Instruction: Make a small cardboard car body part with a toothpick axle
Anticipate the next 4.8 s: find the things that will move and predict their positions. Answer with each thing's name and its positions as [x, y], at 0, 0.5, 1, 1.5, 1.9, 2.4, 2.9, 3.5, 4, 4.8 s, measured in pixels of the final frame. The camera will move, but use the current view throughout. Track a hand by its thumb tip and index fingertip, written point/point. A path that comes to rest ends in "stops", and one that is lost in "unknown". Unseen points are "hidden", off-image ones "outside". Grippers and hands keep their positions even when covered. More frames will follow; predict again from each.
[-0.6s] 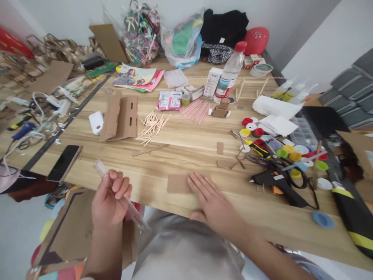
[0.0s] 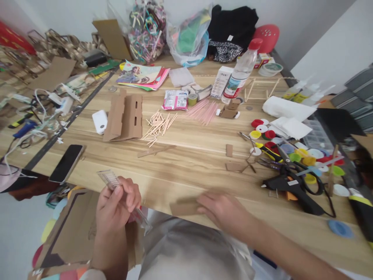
rectangular cardboard piece: [189, 206] [188, 150] [197, 173] [201, 178] [201, 177] [190, 171] [205, 178] [200, 176] stops
clear plastic ruler: [124, 200] [121, 193] [147, 195] [193, 175] [237, 159] [225, 159] [232, 161] [224, 156] [240, 181] [201, 196]
left hand: [123, 188]/[130, 193] [116, 184]/[125, 190] [143, 178]/[150, 188] [176, 152]/[185, 150] [195, 187]/[200, 170] [184, 181]/[192, 161] [201, 178]/[207, 164] [204, 163]/[202, 163] [202, 192]/[199, 193] [175, 185]/[180, 180]
right hand: [199, 195]/[199, 203] [192, 154]/[192, 158] [205, 186]/[194, 170] [212, 185]/[198, 175] [255, 179]/[238, 182] [238, 176]/[227, 179] [245, 179]/[234, 183] [222, 168]/[218, 171] [216, 187]/[212, 194] [224, 202]/[209, 194]

